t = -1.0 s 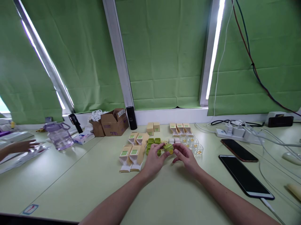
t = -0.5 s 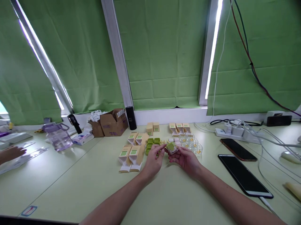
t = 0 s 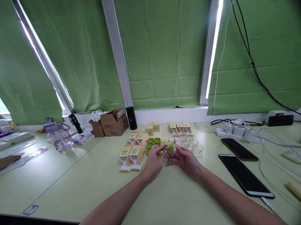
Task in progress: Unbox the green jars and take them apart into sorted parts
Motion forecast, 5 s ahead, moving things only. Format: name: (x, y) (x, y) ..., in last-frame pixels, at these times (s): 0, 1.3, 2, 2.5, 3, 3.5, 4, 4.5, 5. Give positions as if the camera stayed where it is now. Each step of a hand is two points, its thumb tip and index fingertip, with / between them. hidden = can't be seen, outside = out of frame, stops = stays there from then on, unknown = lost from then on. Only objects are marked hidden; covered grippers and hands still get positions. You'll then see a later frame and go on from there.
green square jar shell: (171, 149) (169, 150) (168, 151) (157, 144) (157, 144) (158, 144) (158, 144) (162, 148) (167, 146)
clear plastic jar cover: (174, 149) (173, 150) (172, 150) (178, 147) (196, 147) (201, 156) (201, 157) stops
white inner jar pot: hidden hidden hidden (161, 143) (162, 144) (162, 144) (163, 144) (166, 148) (172, 148)
left hand: (166, 150)/(166, 145) (165, 149)/(164, 151) (162, 149)/(163, 151) (154, 139)/(152, 143) (156, 140)/(154, 144) (157, 141)/(154, 145) (158, 143)/(156, 146) (161, 147)/(158, 149) (158, 142)/(157, 148)
right hand: (176, 148)/(173, 149) (171, 156)/(172, 143) (173, 157)/(171, 143) (178, 152)/(176, 152) (201, 151)/(200, 153) (207, 158)/(206, 159) (191, 144)/(186, 139) (171, 152)/(164, 146) (171, 149)/(170, 144)

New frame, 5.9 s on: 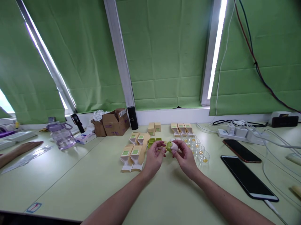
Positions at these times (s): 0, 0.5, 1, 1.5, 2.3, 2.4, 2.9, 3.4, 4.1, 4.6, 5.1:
left hand: (167, 148)/(164, 143) (169, 149)/(167, 144) (168, 151)/(168, 145) (166, 151)/(168, 146) (166, 151)/(168, 147) (166, 151)/(168, 147) (167, 155)/(166, 144) (167, 155)/(167, 148) (168, 151)/(168, 144) stops
right hand: (172, 150)/(173, 144) (171, 152)/(173, 142) (173, 154)/(168, 144) (172, 153)/(167, 146) (172, 154)/(166, 147) (173, 153)/(167, 146) (177, 151)/(171, 142) (170, 152)/(169, 147) stops

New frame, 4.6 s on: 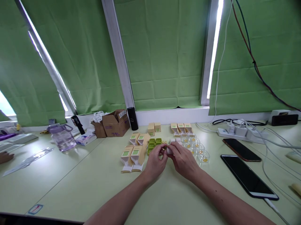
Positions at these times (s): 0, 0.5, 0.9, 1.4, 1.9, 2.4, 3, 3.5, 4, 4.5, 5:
green square jar shell: (166, 149) (167, 148) (167, 150) (167, 149) (162, 144) (162, 144) (162, 144) (162, 145) (162, 144) (163, 146) (166, 146)
white inner jar pot: (169, 150) (170, 150) (172, 149) (177, 142) (179, 142) (178, 144) (180, 148) (181, 152) (181, 152) hidden hidden
left hand: (166, 152)/(168, 146) (166, 151)/(168, 145) (171, 155)/(169, 145) (170, 153)/(166, 145) (164, 148)/(160, 139) (164, 148)/(160, 139) (164, 148)/(160, 140) (165, 148)/(160, 140) (165, 149)/(160, 140) (167, 151)/(161, 142) (168, 151)/(164, 145)
right hand: (171, 153)/(167, 147) (172, 152)/(168, 146) (171, 151)/(169, 147) (179, 141)/(176, 141) (183, 139)/(177, 140) (174, 147)/(175, 139) (184, 150)/(179, 148) (189, 156)/(184, 157) (190, 156)/(184, 155) (179, 148)/(179, 151) (170, 155)/(171, 144)

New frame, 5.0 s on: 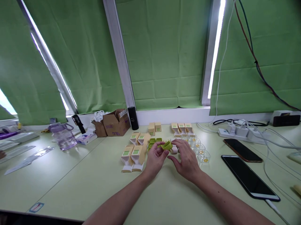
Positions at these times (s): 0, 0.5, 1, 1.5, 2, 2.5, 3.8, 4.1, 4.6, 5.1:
green square jar shell: (166, 146) (171, 149) (172, 150) (174, 150) (173, 151) (172, 152) (171, 149) (170, 149) (170, 151) (171, 153)
left hand: (169, 150)/(164, 145) (172, 153)/(169, 148) (169, 151)/(167, 146) (169, 152)/(169, 148) (168, 151)/(169, 151) (167, 152)/(168, 152) (169, 154)/(167, 143) (171, 155)/(169, 145) (170, 155)/(170, 146) (170, 157)/(172, 147)
right hand: (170, 155)/(171, 144) (173, 154)/(173, 145) (173, 156)/(173, 146) (173, 156)/(172, 146) (172, 157)/(171, 146) (171, 158)/(170, 148) (173, 153)/(171, 142) (175, 154)/(171, 146) (176, 152)/(171, 149) (176, 151)/(171, 151)

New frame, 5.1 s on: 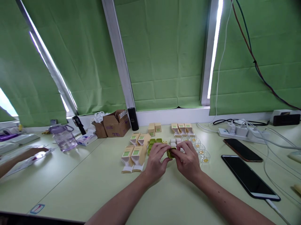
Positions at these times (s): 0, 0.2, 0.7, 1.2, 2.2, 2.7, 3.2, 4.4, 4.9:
green square jar shell: (171, 153) (171, 153) (171, 153) (170, 152) (169, 151) (161, 146) (158, 142) stops
left hand: (169, 157)/(172, 147) (169, 157)/(172, 148) (170, 157)/(172, 147) (169, 156)/(171, 146) (167, 154)/(169, 145) (160, 149)/(160, 140) (158, 147)/(155, 138) (156, 141)/(155, 143) (154, 141)/(156, 144)
right hand: (176, 152)/(170, 152) (176, 152)/(170, 152) (176, 151)/(172, 154) (175, 151)/(172, 155) (175, 151)/(172, 154) (174, 152)/(171, 154) (170, 154)/(170, 157) (165, 166)/(166, 169) (165, 172)/(166, 175)

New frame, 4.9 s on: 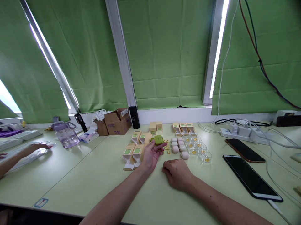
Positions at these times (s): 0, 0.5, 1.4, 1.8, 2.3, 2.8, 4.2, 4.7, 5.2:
green square jar shell: (159, 140) (160, 136) (162, 158) stops
left hand: (155, 139)/(158, 143) (160, 139)/(159, 142) (161, 160)/(161, 163) (159, 161)/(159, 162) (159, 161)/(158, 160) (159, 160)/(157, 158) (156, 129)/(154, 124) (158, 128)/(157, 124) (161, 129)/(160, 123)
right hand: (166, 170)/(168, 173) (168, 170)/(170, 174) (188, 155)/(186, 153) (190, 154)/(186, 152) (190, 153)/(185, 151) (188, 153)/(185, 151) (169, 174)/(173, 174) stops

